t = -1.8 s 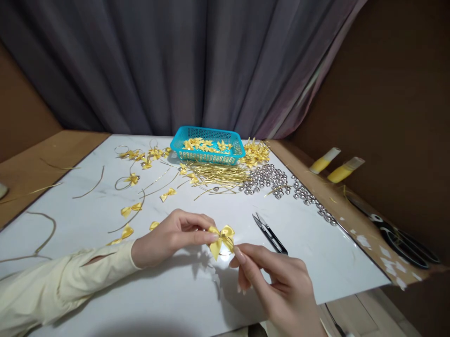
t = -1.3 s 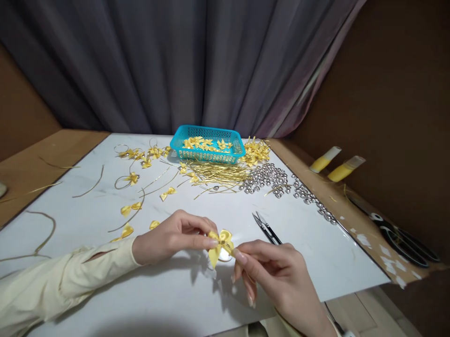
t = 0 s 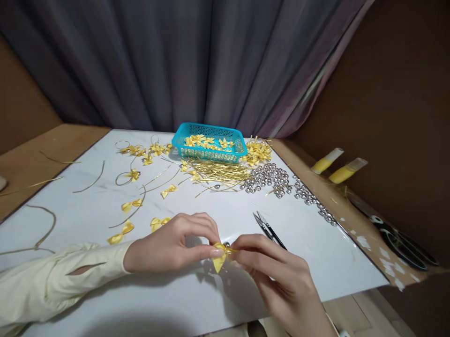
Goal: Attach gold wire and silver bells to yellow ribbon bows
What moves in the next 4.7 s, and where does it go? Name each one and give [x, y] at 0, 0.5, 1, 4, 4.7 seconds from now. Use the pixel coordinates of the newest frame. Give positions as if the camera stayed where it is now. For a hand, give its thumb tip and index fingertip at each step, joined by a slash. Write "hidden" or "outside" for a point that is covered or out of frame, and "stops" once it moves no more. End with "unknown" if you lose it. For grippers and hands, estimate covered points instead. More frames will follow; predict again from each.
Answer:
yellow ribbon bow with silver bell: [221, 255] [221, 252] [221, 251] [212, 220] [212, 220]
gold wire: hidden hidden hidden [132, 261] [128, 244]
yellow ribbon bow: [122, 233] [122, 233] [122, 233] [122, 233] [125, 243]
left hand: [223, 254]/[221, 262] [225, 250]/[221, 255] [224, 250]/[220, 254] [78, 311]/[98, 280] [84, 288]/[116, 263]

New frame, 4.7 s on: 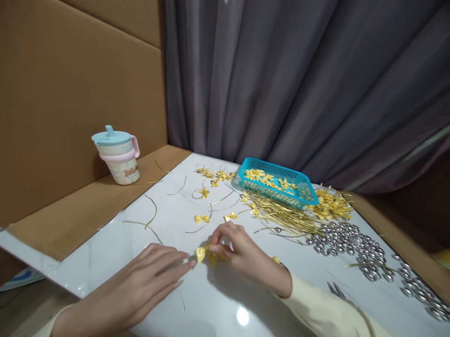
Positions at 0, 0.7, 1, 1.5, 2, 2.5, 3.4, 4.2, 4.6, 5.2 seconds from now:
gold wire: [209, 257] [247, 273] [266, 289] [284, 292] [267, 273] [275, 253] [280, 262] [275, 265] [274, 265] [273, 278]
yellow ribbon bow: [201, 254] [215, 226] [210, 215] [213, 211] stops
left hand: [174, 280]/[197, 270] [220, 227]/[221, 237] [216, 217]/[216, 220] [218, 301]/[244, 264] [244, 260]/[271, 248] [275, 258]/[267, 272] [268, 259]/[259, 265] [273, 264]/[268, 276] [272, 268]/[269, 278] [266, 281]/[263, 291]
right hand: [216, 246]/[214, 249] [225, 231]/[230, 232] [240, 241]/[237, 237] [286, 237]/[282, 234] [291, 246]/[283, 238] [285, 249]/[278, 243] [282, 249]/[274, 256] [281, 273]/[266, 253] [269, 268]/[259, 260] [279, 283]/[273, 287]

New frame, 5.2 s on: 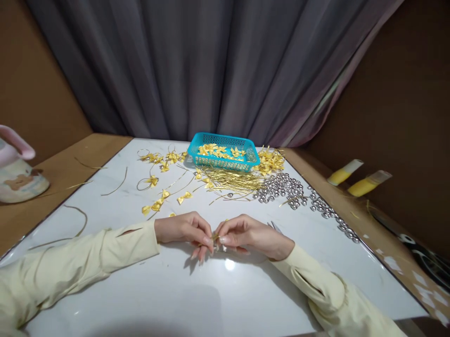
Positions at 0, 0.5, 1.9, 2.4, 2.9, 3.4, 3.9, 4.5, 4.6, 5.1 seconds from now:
gold wire: [216, 240] [216, 248] [217, 252] stops
left hand: [213, 244]/[212, 252] [212, 254]/[217, 261] [216, 255]/[214, 261] [215, 252]/[214, 256] [215, 253]/[210, 257] [216, 257]/[209, 261] [216, 260]/[210, 264] [215, 260]/[209, 260] [216, 260]/[208, 260] [219, 257]/[212, 260]
right hand: [220, 241]/[218, 246] [220, 248]/[223, 256] [218, 252]/[223, 260] [219, 256]/[224, 261] [218, 253]/[221, 260] [217, 254]/[215, 259] [218, 256]/[214, 262] [218, 258]/[216, 261] [217, 257]/[215, 261] [222, 252]/[216, 259]

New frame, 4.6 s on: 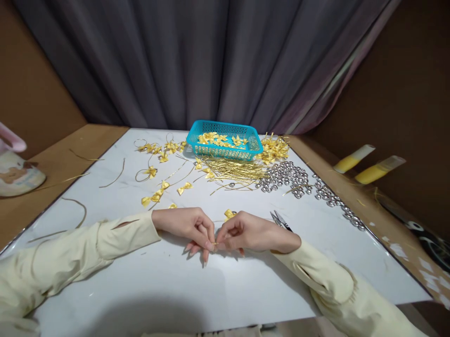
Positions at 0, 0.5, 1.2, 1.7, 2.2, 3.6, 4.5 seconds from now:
yellow ribbon bow with silver bell: [229, 213] [229, 213] [229, 213] [229, 213] [229, 213] [241, 219] [242, 218]
gold wire: [216, 244] [217, 242] [221, 221] [220, 225] [255, 211] [256, 224] [255, 223]
left hand: [217, 250]/[209, 250] [220, 247]/[214, 250] [219, 221]/[223, 226] [219, 222]/[222, 231] [237, 202]/[238, 199] [243, 214]/[242, 222] [246, 210]/[238, 223]
right hand: [219, 247]/[217, 251] [224, 242]/[218, 249] [229, 223]/[220, 228] [230, 223]/[223, 231] [265, 210]/[256, 217] [255, 221]/[243, 226] [256, 218]/[247, 226]

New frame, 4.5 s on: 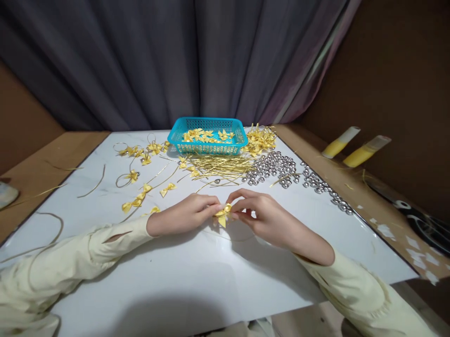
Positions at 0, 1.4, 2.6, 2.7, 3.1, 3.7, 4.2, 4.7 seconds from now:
yellow ribbon bow with silver bell: [224, 214] [216, 194] stops
gold wire: [236, 218] [228, 232] [228, 239] [228, 239] [227, 239] [228, 238] [229, 233] [226, 233]
left hand: [225, 206]/[219, 220] [225, 229]/[227, 244] [227, 239]/[225, 252] [227, 238]/[224, 251] [227, 237]/[224, 252] [225, 242]/[226, 239] [227, 237]/[224, 246] [228, 236]/[223, 245]
right hand: [237, 214]/[228, 222] [233, 229]/[227, 236] [239, 238]/[230, 244] [238, 240]/[229, 244] [233, 237]/[230, 244] [235, 238]/[233, 244] [231, 239]/[227, 240] [230, 237]/[228, 241]

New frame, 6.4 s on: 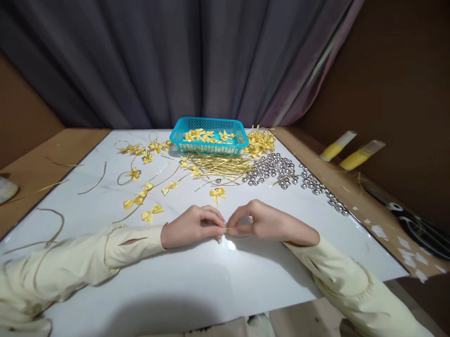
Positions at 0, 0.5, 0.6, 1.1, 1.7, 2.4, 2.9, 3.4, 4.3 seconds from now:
yellow ribbon bow with silver bell: [217, 194] [217, 194] [217, 194] [217, 194] [226, 197] [229, 195] [228, 197] [229, 198] [229, 202]
gold wire: [228, 229] [225, 222] [225, 220] [225, 210] [231, 197] [233, 194] [233, 193] [232, 195] [231, 197]
left hand: [225, 231]/[225, 239] [224, 221]/[226, 225] [225, 217]/[226, 221] [215, 191]/[212, 187] [225, 190]/[224, 199] [228, 193]/[227, 197] [229, 190]/[224, 201] [230, 197]/[225, 203] [229, 198]/[227, 207]
right hand: [232, 231]/[227, 234] [233, 219]/[225, 225] [233, 216]/[225, 222] [237, 206]/[228, 213] [244, 197]/[229, 204] [236, 194]/[232, 202] [234, 196]/[234, 203] [237, 197]/[232, 204] [242, 199]/[235, 207]

